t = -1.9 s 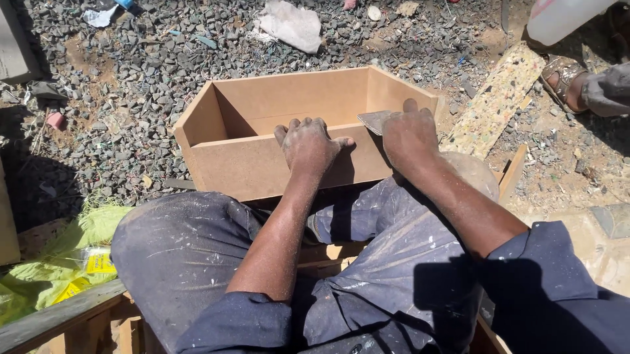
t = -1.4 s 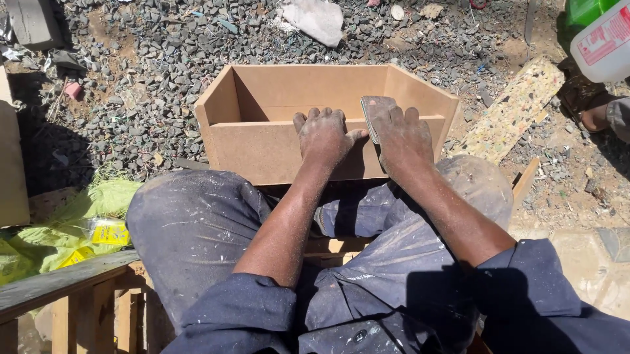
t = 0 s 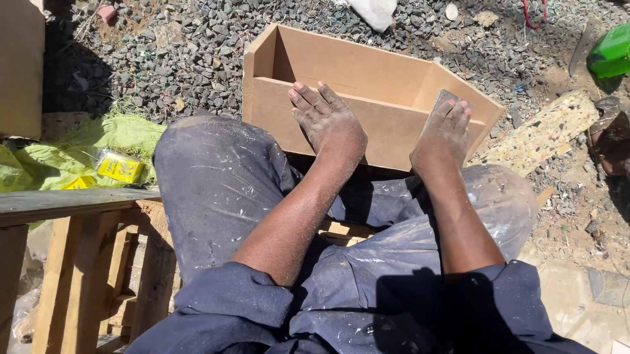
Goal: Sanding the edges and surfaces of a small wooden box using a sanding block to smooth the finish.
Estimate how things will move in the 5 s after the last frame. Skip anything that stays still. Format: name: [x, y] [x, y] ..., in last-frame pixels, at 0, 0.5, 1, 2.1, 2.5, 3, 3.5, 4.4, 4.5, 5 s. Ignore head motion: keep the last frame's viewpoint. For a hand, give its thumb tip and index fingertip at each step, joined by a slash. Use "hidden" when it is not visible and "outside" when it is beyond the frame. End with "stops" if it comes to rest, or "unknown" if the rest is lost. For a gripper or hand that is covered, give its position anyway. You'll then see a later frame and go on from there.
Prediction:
folded gray sandpaper pad: [443, 108] [450, 117] [414, 121] [464, 120] [460, 122] [454, 123] [412, 118] [412, 120] [389, 116] [386, 112]
left hand: [351, 126]/[319, 87] [332, 97]/[314, 93] [340, 109]/[326, 100] [369, 134]/[342, 113] [368, 133]/[342, 113] [371, 134]/[346, 108] [370, 133]/[349, 108] [373, 125]/[349, 110] [370, 122]/[350, 110] [372, 116]/[350, 111]
right hand: [430, 150]/[453, 103] [434, 151]/[466, 114] [428, 141]/[417, 121] [471, 134]/[480, 132] [466, 132]/[469, 130] [466, 136]/[460, 128] [417, 126]/[408, 122] [418, 128]/[411, 125] [388, 131]/[390, 129] [381, 136]/[382, 110]

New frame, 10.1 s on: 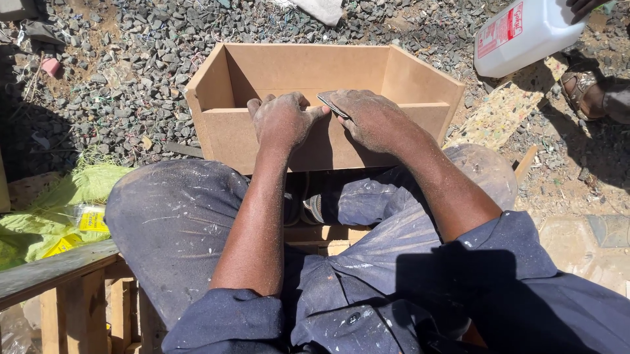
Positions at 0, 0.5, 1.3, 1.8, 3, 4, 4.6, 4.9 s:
folded gray sandpaper pad: [334, 103] [384, 102] [317, 111] [382, 107] [357, 104] [358, 104] [397, 99] [356, 107]
left hand: [326, 110]/[306, 109] [312, 86]/[306, 110] [309, 77]/[295, 95] [316, 82]/[298, 99] [316, 97]/[300, 106] [312, 100]/[301, 104] [305, 94]/[302, 103] [304, 96]/[302, 105]
right hand: [338, 119]/[335, 110] [399, 122]/[388, 94] [329, 128]/[318, 111] [392, 118]/[383, 108] [370, 118]/[355, 110] [361, 120]/[357, 106] [406, 111]/[394, 97] [350, 114]/[347, 106]

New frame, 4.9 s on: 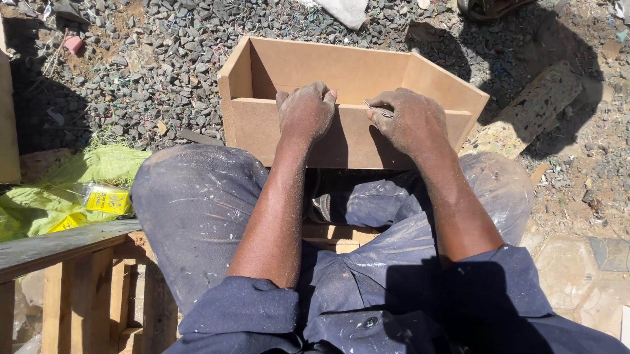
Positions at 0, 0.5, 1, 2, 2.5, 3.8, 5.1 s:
folded gray sandpaper pad: [382, 109] [369, 107] [370, 105] [352, 109] [359, 104] [394, 99] [352, 105]
left hand: [331, 94]/[327, 103] [330, 97]/[326, 102] [327, 97]/[324, 101] [322, 94]/[319, 101] [325, 90]/[320, 98] [327, 96]/[322, 103] [323, 104]/[302, 95]
right hand: [376, 116]/[373, 107] [372, 115]/[363, 103] [379, 112]/[362, 100] [367, 119]/[341, 101] [376, 118]/[351, 103] [409, 114]/[390, 101] [344, 143]/[349, 102]

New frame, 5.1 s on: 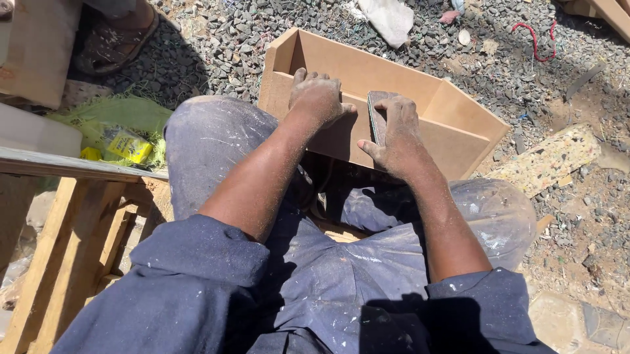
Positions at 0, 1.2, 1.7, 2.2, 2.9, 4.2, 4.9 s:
folded gray sandpaper pad: [380, 112] [374, 115] [383, 115] [434, 132] [434, 114] [444, 126] [433, 129]
left hand: [352, 107]/[334, 95] [358, 62]/[337, 82] [375, 64]/[345, 89] [376, 88]/[339, 96] [377, 131]/[357, 124] stops
right hand: [363, 146]/[377, 109] [365, 135]/[359, 95] [392, 133]/[382, 125] [435, 126]/[442, 140] [436, 106]/[440, 124] [453, 141]/[450, 134] [442, 136]/[441, 136]

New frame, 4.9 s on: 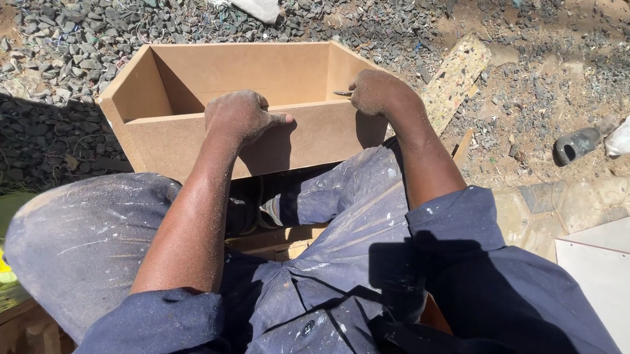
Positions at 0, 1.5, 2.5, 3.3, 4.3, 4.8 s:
left hand: [285, 119]/[265, 121] [286, 116]/[272, 116] [283, 122]/[273, 119] [286, 123]/[272, 119] [293, 123]/[275, 114] [285, 120]/[279, 119]
right hand: [354, 98]/[355, 97] [351, 90]/[348, 95] [361, 93]/[346, 86] [334, 93]/[352, 101] [349, 92]/[356, 92] [338, 99]/[340, 99]

